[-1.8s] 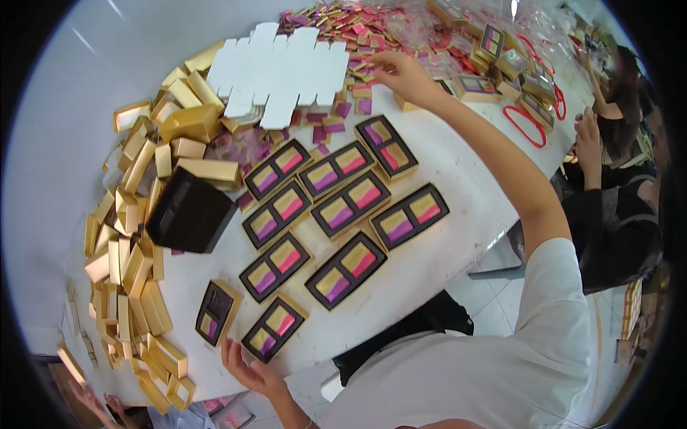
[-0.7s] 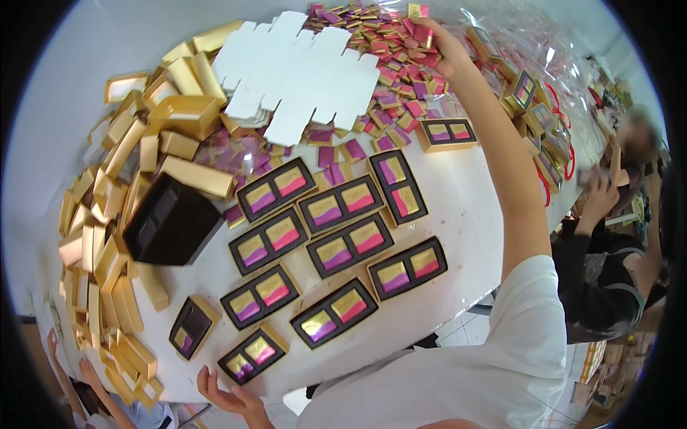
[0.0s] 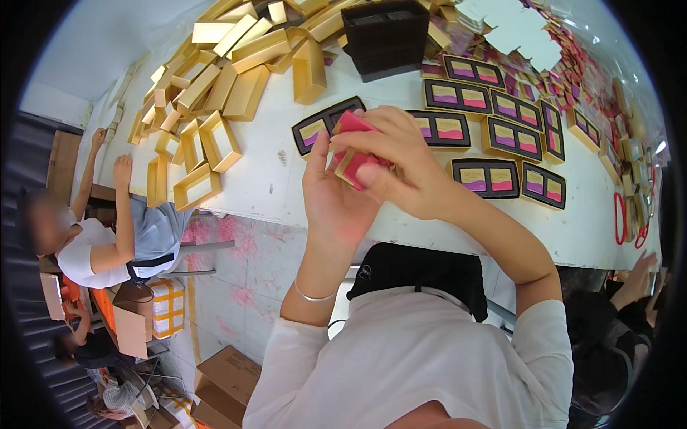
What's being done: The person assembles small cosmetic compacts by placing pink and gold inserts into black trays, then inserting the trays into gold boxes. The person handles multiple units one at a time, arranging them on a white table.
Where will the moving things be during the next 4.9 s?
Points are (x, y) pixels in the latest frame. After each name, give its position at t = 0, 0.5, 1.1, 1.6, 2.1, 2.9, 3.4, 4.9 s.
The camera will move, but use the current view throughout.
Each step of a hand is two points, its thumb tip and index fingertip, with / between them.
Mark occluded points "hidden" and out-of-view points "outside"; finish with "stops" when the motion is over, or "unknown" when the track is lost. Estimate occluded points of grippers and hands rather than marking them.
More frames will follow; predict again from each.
stack of white flat carton blanks: (515, 30) (515, 30) (515, 30) (515, 30) (515, 30) (515, 30) (494, 7) (114, 104)
pink and gold square insert: (354, 127) (348, 108) (338, 169) (338, 122) (368, 117) (479, 74) (502, 90) (502, 90)
handful of pink and gold inserts: (356, 167) (329, 169) (320, 194) (280, 159) (293, 163) (379, 133) (434, 119) (396, 114)
gold box with filled black tray: (325, 125) (325, 125) (325, 125) (326, 127) (344, 125) (468, 74) (497, 103) (497, 103)
gold box with filled black tray: (438, 129) (438, 129) (438, 129) (438, 129) (444, 129) (531, 129) (537, 137) (537, 137)
gold box with filled black tray: (458, 97) (458, 97) (458, 97) (458, 97) (458, 97) (567, 122) (562, 118) (562, 118)
gold box with filled black tray: (473, 72) (473, 72) (473, 72) (473, 72) (473, 72) (591, 136) stops
gold box with filled black tray: (516, 109) (516, 109) (516, 109) (516, 109) (516, 109) (617, 166) (611, 161) (611, 161)
gold box with filled black tray: (552, 129) (552, 129) (552, 129) (552, 129) (552, 129) (628, 222) (625, 215) hidden
gold box with filled black tray: (514, 138) (514, 138) (514, 138) (514, 138) (514, 138) (601, 187) stops
gold box with filled black tray: (543, 187) (543, 187) (543, 187) (543, 187) (543, 187) (601, 223) stops
gold box with filled black tray: (485, 178) (485, 178) (485, 178) (485, 178) (494, 177) (588, 179) (569, 179) (569, 179)
gold box with filled black tray: (384, 182) (384, 182) (384, 182) (384, 182) (390, 187) (570, 204) (568, 211) (568, 211)
left hand: (318, 134)/(354, 118) (303, 139)/(334, 133) (323, 158)/(347, 159) (306, 149)/(293, 130) (319, 165)/(298, 135) (445, 94)/(437, 55) (447, 125)/(445, 96) (411, 117)/(407, 106)
right hand: (355, 170)/(342, 143) (359, 123)/(336, 102) (371, 153)/(337, 146) (353, 126)/(347, 122) (343, 168)/(345, 124) (543, 169)/(546, 142) (512, 18)/(506, 28) (124, 68)/(133, 72)

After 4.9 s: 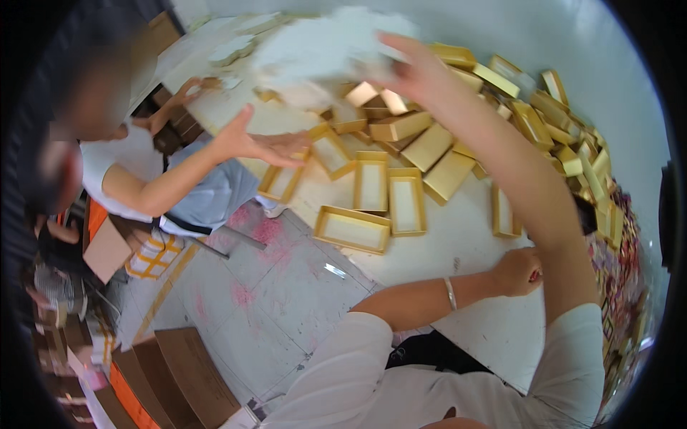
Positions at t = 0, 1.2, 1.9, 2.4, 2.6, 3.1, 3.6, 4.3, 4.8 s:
handful of pink and gold inserts: (534, 276) (501, 268) (502, 271) (481, 261) (477, 256) (492, 258) stops
open gold box: hidden (601, 223) (594, 263) (542, 330) stops
open gold box: hidden (610, 225) (610, 225) (610, 225) (607, 223) (567, 336) (497, 364) (539, 317) (552, 310)
open gold box: hidden (620, 231) (620, 231) (619, 227) (617, 222) (583, 356) (560, 371) (537, 372) (553, 345)
left hand: (537, 281)/(540, 272) (509, 275)/(517, 266) (509, 270)/(518, 264) (488, 266)/(496, 245) (487, 269)/(490, 237) (547, 345)/(574, 335) (481, 376)/(496, 369) (532, 307)/(539, 297) (523, 345)/(540, 320)
right hand: (381, 32)/(368, 42) (586, 272)/(602, 246) (593, 263)/(588, 255) (608, 228)/(623, 222) (603, 230)/(618, 221) (568, 349)/(557, 327) (569, 369)/(548, 364) (540, 360)/(525, 362) (577, 259)/(588, 247)

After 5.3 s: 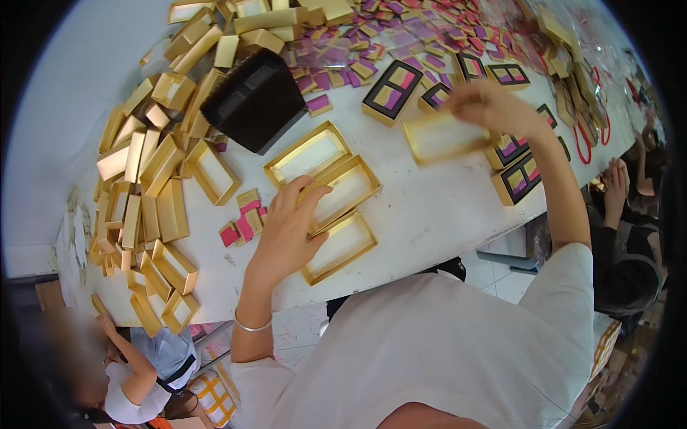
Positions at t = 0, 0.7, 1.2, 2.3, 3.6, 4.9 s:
open gold box: (341, 192) (364, 191) (363, 186) (363, 186) (366, 177) (363, 191)
open gold box: (337, 247) (337, 247) (337, 247) (337, 247) (379, 218) (373, 227)
open gold box: (445, 136) (393, 106) (400, 115) stops
open gold box: hidden outside outside (470, 181) (439, 153) (434, 164)
open gold box: hidden hidden hidden (509, 173) (450, 196) (449, 199)
left hand: (322, 231)/(328, 191) (341, 231)/(348, 170) (364, 171)/(346, 83) (433, 205)/(439, 177) (378, 237)/(355, 179) (318, 167)/(310, 107)
right hand: (453, 112)/(440, 106) (394, 132)/(387, 117) (297, 10)/(323, 3) (508, 218)/(522, 210) (424, 192)/(408, 134) (348, 94)/(324, 94)

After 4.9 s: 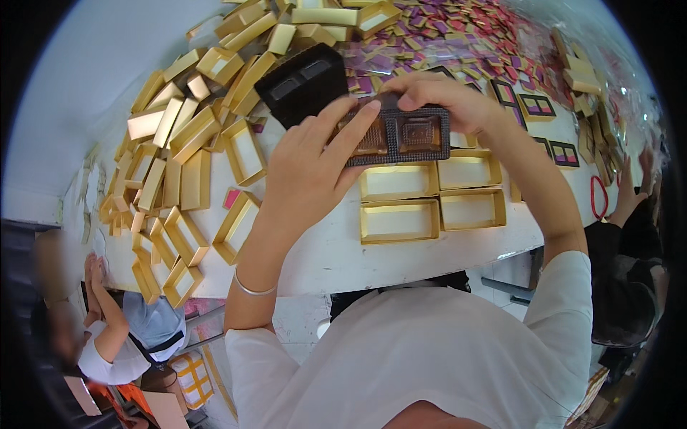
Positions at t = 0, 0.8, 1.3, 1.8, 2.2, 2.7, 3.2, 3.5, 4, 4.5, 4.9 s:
open gold box: (398, 180) (398, 180) (398, 180) (398, 180) (398, 180) (398, 180) (389, 195) (387, 196) (386, 190) stops
open gold box: (399, 221) (399, 221) (399, 221) (399, 221) (399, 221) (399, 221) (399, 221) (399, 221) (399, 221) (399, 221) (397, 239)
black plastic tray: (395, 132) (363, 137) stops
black plastic tray: hidden hidden hidden (293, 74) (381, 165) (397, 184) (386, 186) stops
black plastic tray: hidden hidden hidden hidden hidden hidden hidden hidden (301, 71) (415, 269) (397, 232)
left hand: (356, 160)/(363, 101) (349, 164)/(338, 123) (347, 164)/(334, 125) (301, 107)/(260, 65) (361, 194)/(355, 143) (378, 218)/(374, 164) (373, 213)/(363, 167) (380, 213)/(359, 167) (294, 91)/(279, 90) (387, 271)/(394, 246) (377, 262)/(376, 215)
right hand: (398, 97)/(372, 94) (401, 150)/(377, 132) (390, 134)/(380, 121) (322, 61)/(323, 53) (416, 177)/(401, 142) (430, 205)/(413, 177) (431, 200)/(418, 184) (429, 207)/(413, 186) (438, 182)/(424, 160) (449, 256)/(424, 249) (427, 256)/(403, 217)

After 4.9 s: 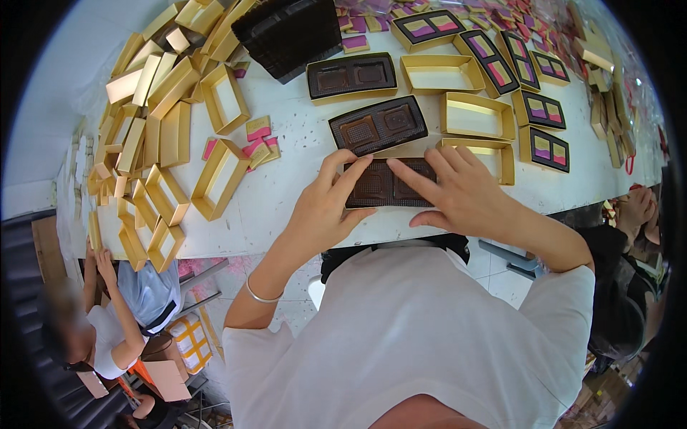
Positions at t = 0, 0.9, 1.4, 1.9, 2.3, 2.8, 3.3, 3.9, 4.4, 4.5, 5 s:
black plastic tray: hidden (280, 11) outside (458, 39) (449, 68) (433, 72) (432, 75) (436, 67) stops
black plastic tray: hidden hidden hidden hidden hidden hidden (278, 19) (294, 13) (397, 13) (495, 131) (482, 120)
left hand: (370, 216)/(368, 162) (374, 216)/(367, 172) (286, 59)/(253, 23) (437, 67)/(421, 29) (420, 98)/(416, 50) (416, 96)/(423, 53) (417, 95)/(426, 62) (303, 30)/(289, 10) (389, 58)/(382, 53) (475, 130)/(460, 130) (454, 145)/(458, 96)
right hand: (425, 212)/(399, 164) (426, 161)/(406, 127) (310, 3)/outside (484, 70)/(458, 17) (477, 90)/(456, 55) (474, 82)/(462, 65) (470, 96)/(462, 77) (499, 79)/(493, 55) (526, 114)/(535, 81) (520, 142)/(519, 109) (498, 114)/(483, 98)

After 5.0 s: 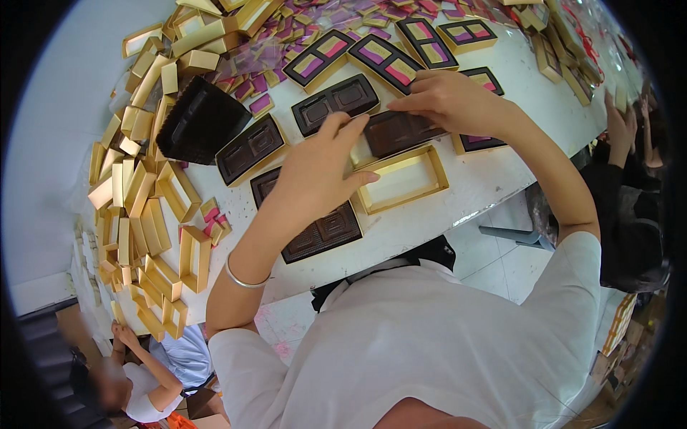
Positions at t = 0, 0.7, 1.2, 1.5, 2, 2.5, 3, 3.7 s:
open gold box: (399, 142) (383, 149) (383, 146) (386, 143) (375, 145) stops
black plastic tray: (403, 129) (383, 142) (382, 139) (385, 136) (373, 139) stops
black plastic tray: hidden hidden hidden (181, 117) (195, 105) (182, 97) (438, 173) (405, 177)
left hand: (371, 170)/(362, 118) (367, 175)/(370, 131) (374, 173)/(368, 141) (361, 158)/(343, 125) (196, 126)/(189, 124) (203, 126)/(200, 116) (380, 218)/(374, 157) (386, 210)/(397, 163)
right hand: (416, 115)/(393, 107) (435, 136)/(415, 126) (418, 177)/(427, 153) (418, 162)/(413, 126) (347, 133)/(346, 81) (384, 120)/(347, 75) (469, 196)/(443, 162) (456, 171)/(439, 157)

